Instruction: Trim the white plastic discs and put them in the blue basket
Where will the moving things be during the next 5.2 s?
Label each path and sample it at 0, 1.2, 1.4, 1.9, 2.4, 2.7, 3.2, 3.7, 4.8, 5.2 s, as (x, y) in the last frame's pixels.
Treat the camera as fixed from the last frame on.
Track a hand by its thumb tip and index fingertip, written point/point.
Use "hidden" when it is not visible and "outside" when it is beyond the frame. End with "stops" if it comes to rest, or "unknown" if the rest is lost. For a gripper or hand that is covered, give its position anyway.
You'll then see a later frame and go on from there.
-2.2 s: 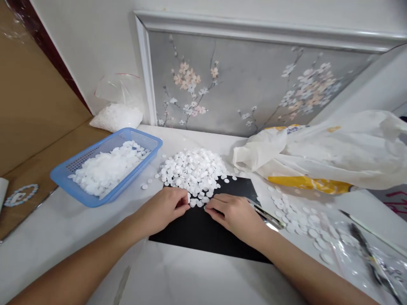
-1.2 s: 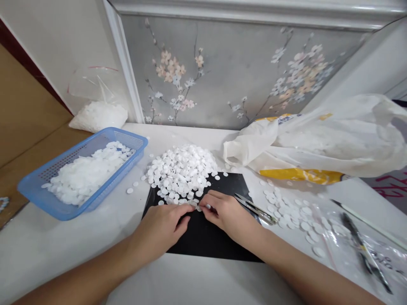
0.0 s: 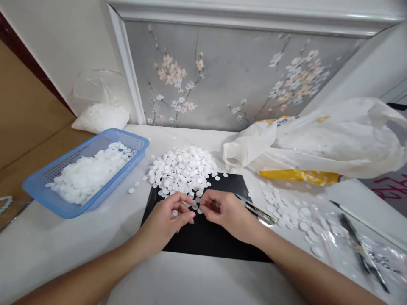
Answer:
metal thread snips: (257, 210) (215, 207) (210, 221) (200, 221) (199, 221) (199, 222) (229, 198) hidden (252, 210) (252, 210)
white plastic disc: (191, 208) (191, 211) (190, 211) (192, 215) (192, 218) (193, 218) (192, 217) hidden hidden hidden
left hand: (194, 213)/(194, 209) (195, 211)/(193, 214) (194, 211)/(190, 215) (195, 213)/(192, 216) (197, 216)/(193, 219) (197, 217)/(192, 220) (197, 215)/(198, 217) (183, 192)/(181, 206) (183, 203)/(186, 204) (184, 204)/(186, 209)
right hand: (201, 208)/(202, 213) (217, 201)/(210, 221) (211, 217)/(199, 202) (206, 224)/(195, 209) (206, 225)/(195, 211) (207, 225)/(195, 211) (229, 200)/(229, 198) (216, 199)/(212, 203) (205, 200)/(202, 203) (204, 198)/(202, 203)

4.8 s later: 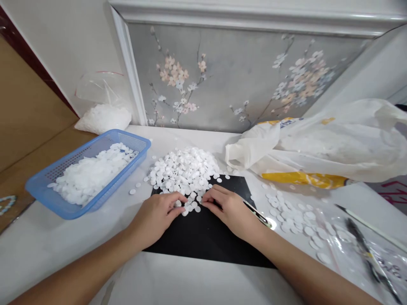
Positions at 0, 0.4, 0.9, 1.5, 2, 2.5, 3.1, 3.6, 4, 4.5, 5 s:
white plastic disc: hidden (185, 213) (192, 213) (192, 210) (193, 219) (193, 218) (194, 221) hidden hidden hidden hidden
white plastic disc: hidden hidden (203, 206) (204, 225) (204, 225) (206, 222) hidden hidden hidden hidden hidden
left hand: (185, 205)/(187, 206) (186, 207)/(188, 212) (193, 208)/(191, 214) (192, 206)/(190, 210) (192, 215)/(196, 214) (192, 213)/(197, 214) (197, 215)/(195, 218) (203, 243)/(208, 223) (217, 297)/(219, 245) outside (209, 284)/(197, 292)
right hand: (207, 202)/(204, 206) (206, 201)/(204, 206) (202, 197)/(202, 202) (217, 212)/(217, 219) (212, 217)/(213, 223) (207, 218)/(211, 220) (197, 217)/(201, 221) (219, 182)/(219, 181) (219, 178)/(213, 181) (205, 193)/(202, 197) (199, 210)/(200, 212)

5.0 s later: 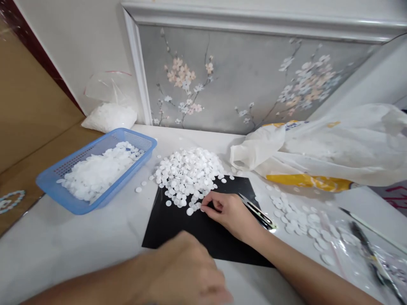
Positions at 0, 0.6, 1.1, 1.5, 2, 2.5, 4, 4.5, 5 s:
white plastic disc: hidden (197, 205) (199, 214) (195, 212) (197, 217) (201, 217) (207, 221) hidden hidden
white plastic disc: hidden (205, 207) (215, 206) (216, 206) (216, 206) (216, 206) hidden hidden hidden
left hand: (216, 280)/(204, 287) (193, 208)/(194, 213) (198, 206)/(195, 214) (197, 202)/(200, 212) (200, 206)/(202, 216) (206, 207)/(203, 218) (209, 216)/(205, 219) (203, 215)/(199, 221) unknown
right hand: (205, 208)/(205, 210) (208, 206)/(210, 209) (218, 203)/(220, 209) (223, 190)/(221, 198) (223, 197)/(217, 200) (220, 195)/(220, 203) (211, 220)/(213, 221) (193, 237)/(188, 242) (195, 240)/(179, 244)

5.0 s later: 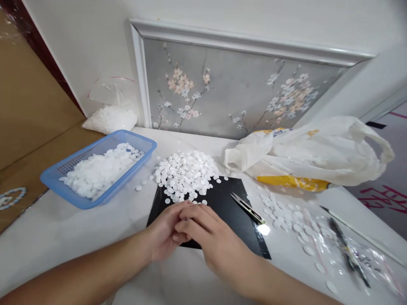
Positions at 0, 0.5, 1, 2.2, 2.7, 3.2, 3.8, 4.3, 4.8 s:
white plastic disc: hidden (206, 213) (206, 216) (207, 217) (197, 202) hidden hidden hidden hidden
right hand: (193, 232)/(178, 235) (204, 214)/(209, 220) (206, 215)/(208, 229) (207, 220)/(212, 225) (232, 200)/(227, 200) (206, 199)/(203, 204) (206, 202)/(201, 202) (210, 200)/(206, 200) (206, 208)/(203, 214)

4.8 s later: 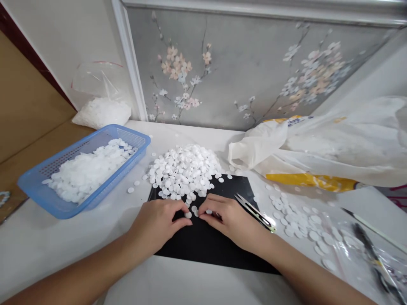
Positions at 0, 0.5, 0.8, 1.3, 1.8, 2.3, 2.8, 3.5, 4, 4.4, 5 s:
white plastic disc: hidden (194, 209) (194, 209) (194, 209) (203, 207) hidden hidden hidden hidden hidden hidden
white plastic disc: hidden hidden hidden hidden hidden (184, 215) (193, 210) hidden hidden hidden hidden
left hand: (189, 216)/(187, 216) (186, 211)/(185, 219) (182, 199)/(176, 207) (187, 214)/(186, 212) (186, 209)/(188, 219) (170, 180)/(170, 188) (177, 204)/(179, 206) (178, 205)/(183, 214) (180, 213)/(179, 219) (179, 199)/(174, 200) (169, 200)/(173, 203)
right hand: (204, 213)/(200, 220) (200, 212)/(201, 215) (207, 207)/(207, 207) (201, 209)/(197, 216) (204, 206)/(206, 208) (191, 213)/(188, 215) (193, 203)/(199, 213) (194, 207)/(188, 210) (192, 207)/(186, 209) (193, 206)/(199, 209) (192, 203)/(190, 205)

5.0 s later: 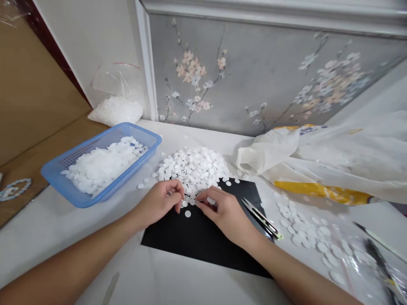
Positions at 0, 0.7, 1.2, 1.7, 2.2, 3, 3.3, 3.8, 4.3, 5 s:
left hand: (179, 197)/(182, 200) (185, 197)/(185, 205) (193, 190)/(184, 201) (194, 198)/(186, 208) (196, 197)/(188, 206) (189, 203)/(191, 202) (188, 202)/(190, 202) (189, 199)/(193, 203) (189, 215)/(186, 210) (187, 215)/(185, 216)
right hand: (201, 202)/(198, 204) (200, 204)/(195, 206) (199, 200)/(204, 202) (194, 205)/(199, 212) (203, 193)/(209, 203) (206, 203)/(203, 207) (212, 202)/(205, 205) (203, 209)/(199, 214) (204, 209)/(199, 214) (204, 201)/(202, 208)

